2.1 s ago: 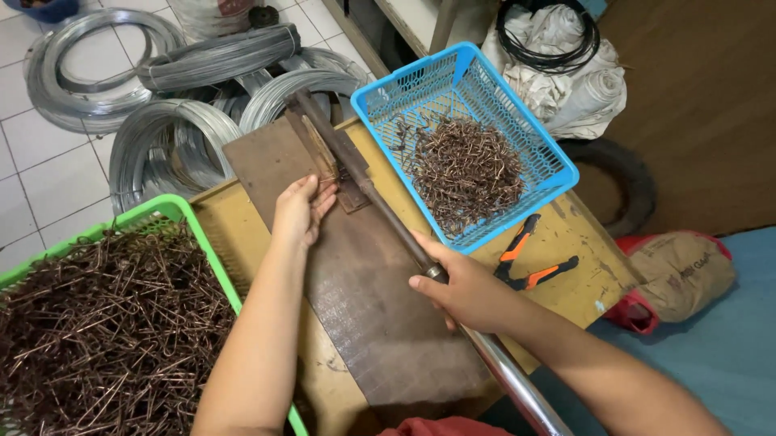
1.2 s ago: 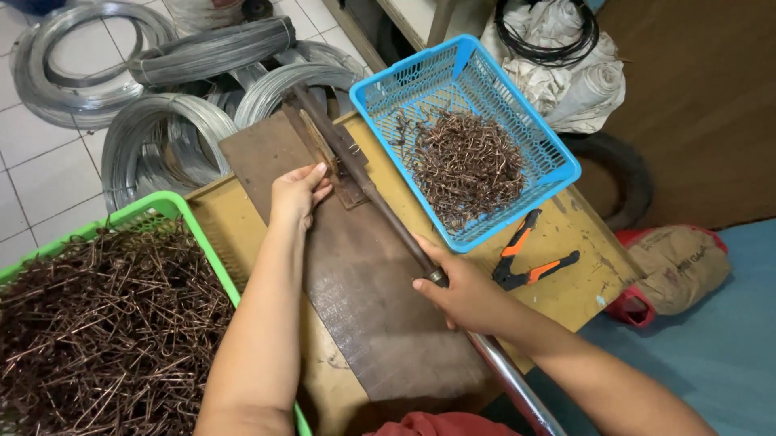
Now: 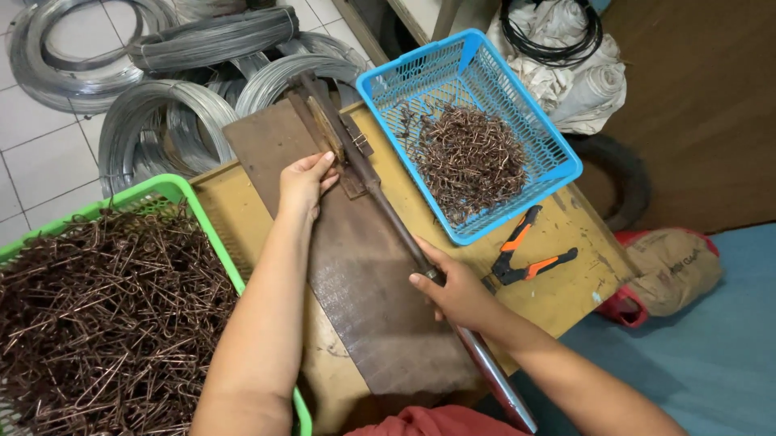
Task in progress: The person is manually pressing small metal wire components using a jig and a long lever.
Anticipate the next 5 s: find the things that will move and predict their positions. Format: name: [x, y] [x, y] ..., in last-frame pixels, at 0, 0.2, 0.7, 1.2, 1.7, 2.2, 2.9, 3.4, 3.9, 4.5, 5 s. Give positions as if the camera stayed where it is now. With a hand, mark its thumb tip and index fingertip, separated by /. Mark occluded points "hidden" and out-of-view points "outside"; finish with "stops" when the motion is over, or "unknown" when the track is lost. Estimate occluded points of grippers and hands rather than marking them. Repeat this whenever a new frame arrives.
left hand: [331, 154]/[326, 156] [332, 155]/[326, 157] [330, 156]/[325, 158] [330, 155]/[327, 158] [332, 156]/[328, 160] [330, 155]/[328, 160] [329, 156]/[328, 159] [421, 190]/[414, 168] [459, 248]/[465, 217] [447, 243]/[466, 205] [441, 244]/[465, 203]
right hand: [415, 279]/[415, 239] [415, 288]/[418, 242] [418, 296]/[417, 246] [417, 294]/[416, 244] [422, 294]/[420, 244] [423, 293]/[420, 245] [425, 294]/[419, 248] [422, 296]/[422, 249] [421, 292]/[430, 292] [421, 283]/[432, 288] [425, 286]/[434, 293]

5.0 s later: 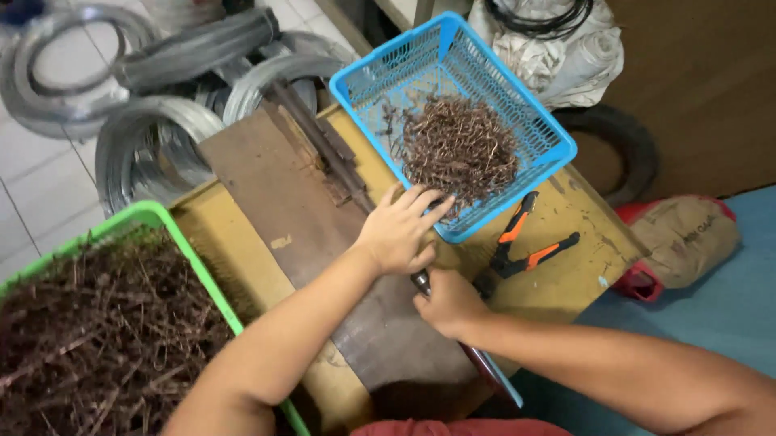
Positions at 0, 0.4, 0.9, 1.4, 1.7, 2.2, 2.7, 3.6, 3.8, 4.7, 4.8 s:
long metal press lever: [418, 276] [418, 278] [417, 273] [425, 275] [423, 243] [423, 250] [426, 253] [427, 258] [429, 255] [423, 279] [423, 278]
bent copper wire piece: [320, 167] [320, 167] [320, 167] [314, 165] [321, 168] [318, 172] [320, 174] [326, 177] [329, 182] [395, 251] hidden
left hand: [431, 246]/[452, 201] [434, 251]/[453, 201] [419, 229]/[421, 203] [308, 172]/[304, 160] [311, 167]/[309, 164] [314, 179]/[316, 170] [315, 180]/[320, 170] [320, 178]/[324, 173] [319, 180]/[328, 180] [393, 245]/[397, 236] [429, 217]/[433, 210]
right hand: [420, 290]/[429, 295] [418, 287]/[429, 293] [421, 295]/[424, 280] [417, 290]/[418, 256] [423, 269]/[416, 215] [420, 279]/[411, 226] [424, 283]/[413, 233] [421, 292]/[412, 238] [425, 285]/[414, 233] [420, 299]/[414, 258] [419, 298]/[415, 257]

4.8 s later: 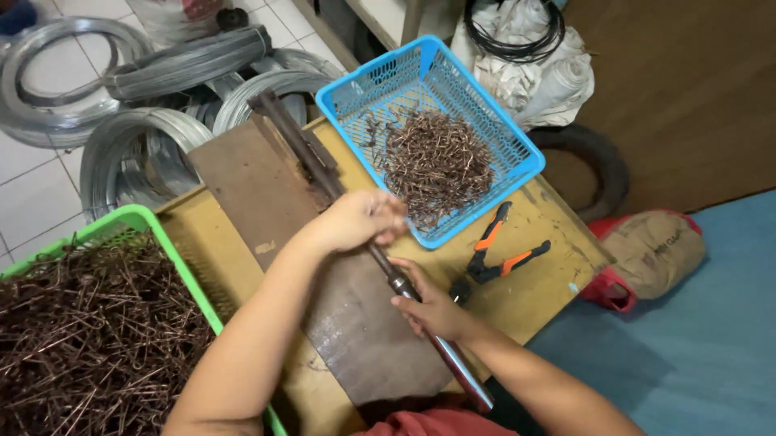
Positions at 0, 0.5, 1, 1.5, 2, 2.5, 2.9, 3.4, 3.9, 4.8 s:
long metal press lever: [399, 282] [398, 285] [394, 290] [393, 289] [395, 290] [399, 282] [399, 280] [403, 281] [401, 253] [403, 272]
bent copper wire piece: hidden hidden hidden hidden hidden [157, 346] [194, 325] [264, 203] [287, 177] [299, 174]
left hand: [403, 223]/[408, 217] [329, 272]/[319, 246] [182, 353]/[153, 337] [173, 375]/[173, 352] [182, 351]/[180, 335] [185, 334]/[164, 320] [209, 322]/[199, 311] [269, 207]/[264, 201] [285, 184]/[280, 181] [300, 166]/[292, 166]
right hand: [395, 301]/[392, 262] [394, 301]/[389, 262] [389, 306]/[385, 272] [389, 307]/[385, 273] [389, 306]/[387, 271] [397, 299]/[395, 261] [397, 298]/[395, 260] [399, 299]/[394, 255] [400, 278]/[386, 225] [400, 293]/[390, 242]

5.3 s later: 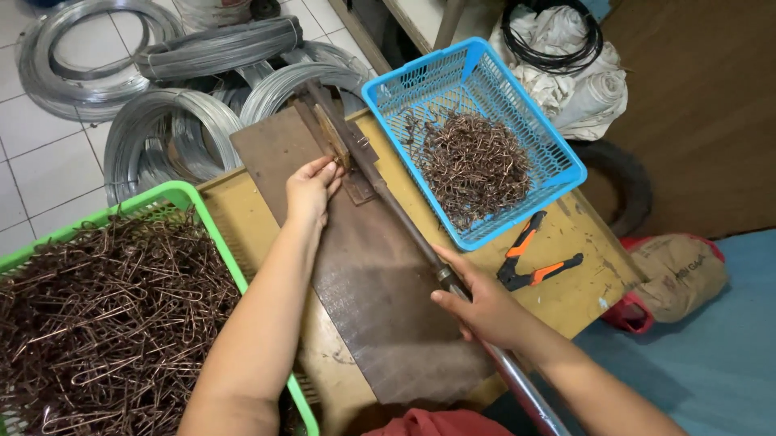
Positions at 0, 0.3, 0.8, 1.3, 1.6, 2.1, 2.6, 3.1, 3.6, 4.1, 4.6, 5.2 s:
long metal press lever: [445, 275] [439, 280] [435, 280] [437, 280] [437, 276] [439, 288] [433, 292] [432, 290] [429, 290] [432, 289] [439, 281] [448, 258]
left hand: [335, 164]/[330, 158] [337, 163]/[331, 157] [337, 162]/[331, 157] [323, 165]/[308, 144] [460, 245]/[474, 219] [466, 268]/[474, 245] [457, 268]/[470, 241] [454, 266]/[472, 235] [450, 269]/[470, 239] [453, 270]/[472, 234] [322, 172]/[308, 154] [335, 169]/[337, 166]
right hand: [438, 298]/[433, 247] [432, 301]/[428, 253] [430, 302]/[425, 257] [428, 299]/[430, 264] [425, 302]/[439, 296] [418, 285]/[435, 289] [425, 296]/[435, 307] [422, 294]/[432, 303] [421, 290]/[431, 301] [421, 295]/[425, 288] [444, 286]/[435, 252] [462, 271]/[441, 231]

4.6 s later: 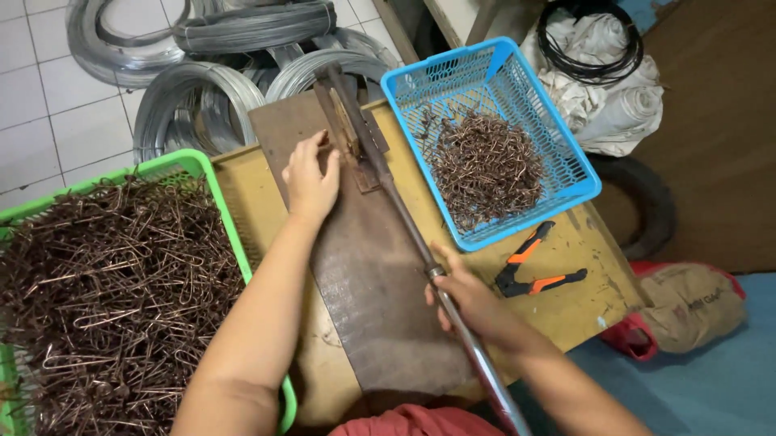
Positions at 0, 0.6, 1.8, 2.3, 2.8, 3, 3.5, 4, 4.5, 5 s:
long metal press lever: [435, 272] [443, 248] [427, 274] stops
bent copper wire piece: hidden hidden hidden hidden hidden hidden hidden hidden [224, 253] [221, 231]
left hand: [335, 153]/[324, 134] [348, 153]/[351, 150] [446, 192]/[449, 186] [408, 276]/[400, 267] [237, 263]/[233, 248] [208, 263]/[192, 238] [191, 255]/[195, 241] [192, 248]/[191, 240] [240, 258]/[239, 250] [228, 251]/[230, 222]
right hand: [439, 277]/[436, 244] [454, 261]/[441, 222] [424, 286]/[425, 250] [424, 286]/[421, 253] [425, 284]/[424, 258] stops

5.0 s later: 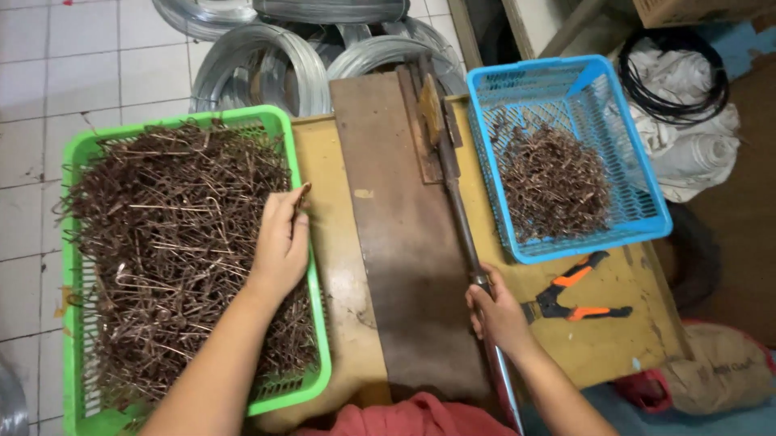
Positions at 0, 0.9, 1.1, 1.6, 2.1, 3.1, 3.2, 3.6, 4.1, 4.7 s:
long metal press lever: [479, 279] [521, 261] [517, 264] [503, 275] [499, 278] [492, 280] [491, 280] [489, 278] [491, 282] [481, 282]
bent copper wire piece: [303, 191] [409, 167] [418, 154] [426, 146] [434, 141] [444, 137] stops
left hand: [302, 213]/[310, 185] [397, 169]/[398, 164] [407, 156]/[408, 149] [421, 148]/[424, 141] [417, 142]/[410, 120] [421, 142]/[417, 125] [421, 141]/[417, 125] [412, 137]/[406, 111] [520, 277]/[542, 251] [513, 275]/[538, 251]
right hand: [475, 287]/[476, 263] [517, 277]/[511, 232] [514, 280]/[509, 235] [498, 291]/[495, 243] [492, 290]/[494, 245] [487, 289]/[491, 247] [484, 289]/[489, 247] [478, 289]/[486, 255] [465, 292]/[475, 299] [463, 284]/[469, 289]

